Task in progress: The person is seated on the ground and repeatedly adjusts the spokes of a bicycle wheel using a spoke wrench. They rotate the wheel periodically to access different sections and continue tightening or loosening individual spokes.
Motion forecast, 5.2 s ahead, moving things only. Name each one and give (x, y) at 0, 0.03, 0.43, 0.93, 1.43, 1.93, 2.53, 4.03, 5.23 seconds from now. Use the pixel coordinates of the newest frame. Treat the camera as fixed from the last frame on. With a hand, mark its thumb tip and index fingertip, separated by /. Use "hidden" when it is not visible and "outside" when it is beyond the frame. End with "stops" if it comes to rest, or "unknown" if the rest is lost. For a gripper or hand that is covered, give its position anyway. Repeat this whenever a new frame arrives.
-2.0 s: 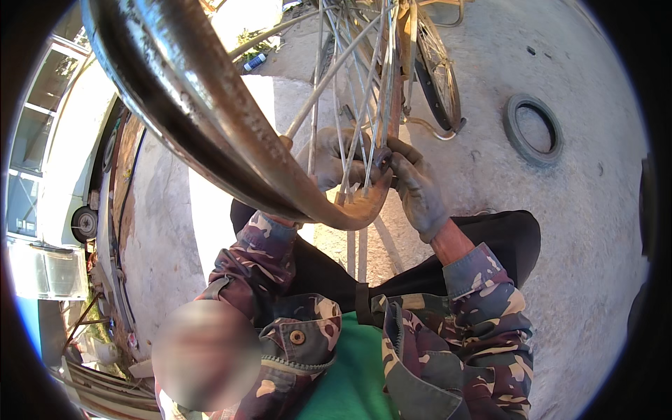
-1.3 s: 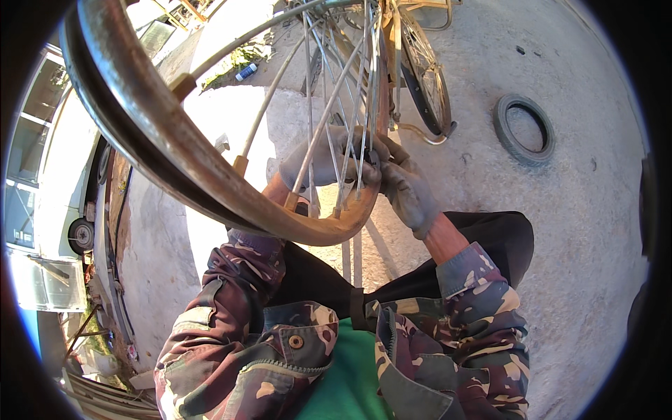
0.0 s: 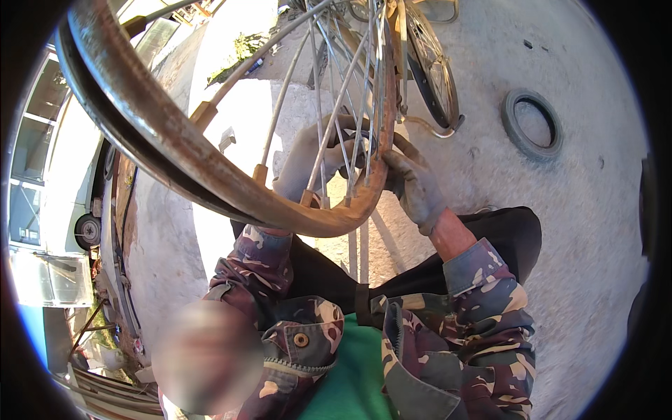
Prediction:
left hand: (360, 139)/(364, 126) (361, 143)/(365, 129) (364, 155)/(371, 143) (363, 164)/(371, 147) (373, 159)/(372, 148) (371, 151)/(371, 141) (362, 150)/(367, 133) (386, 173)/(391, 147) (356, 162)/(377, 142)

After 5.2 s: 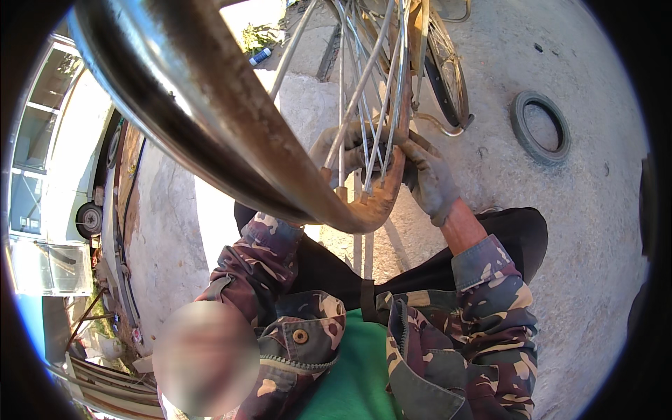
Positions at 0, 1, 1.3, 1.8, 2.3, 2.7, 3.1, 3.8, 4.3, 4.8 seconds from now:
left hand: (371, 152)/(392, 134) (373, 167)/(390, 143) (379, 164)/(386, 151) (393, 139)/(389, 132) (401, 136)/(403, 120) (394, 139)/(395, 125) (390, 149)/(398, 129) (399, 134)/(388, 135) (386, 136)/(394, 130) (378, 147)/(385, 129)

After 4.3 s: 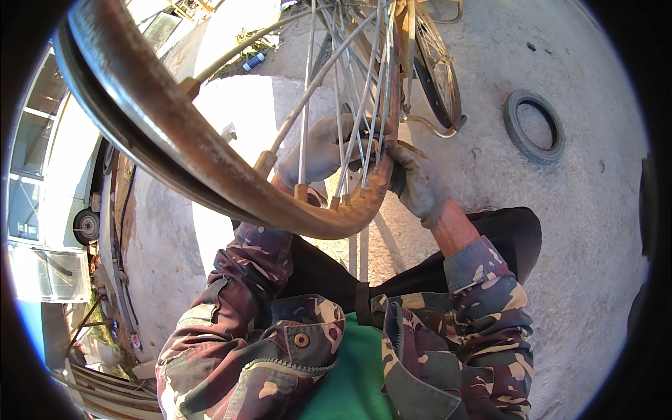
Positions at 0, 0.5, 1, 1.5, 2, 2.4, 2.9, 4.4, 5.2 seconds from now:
left hand: (374, 139)/(382, 132) (365, 151)/(372, 132) (371, 157)/(393, 134) (381, 166)/(393, 144) (384, 159)/(389, 136) (359, 163)/(367, 133) (358, 164)/(376, 140) (362, 161)/(370, 137) (372, 157)/(373, 133)
right hand: (393, 139)/(375, 144) (392, 139)/(378, 144) (394, 142)/(378, 140) (392, 131)/(372, 126) (394, 135)/(375, 132) stops

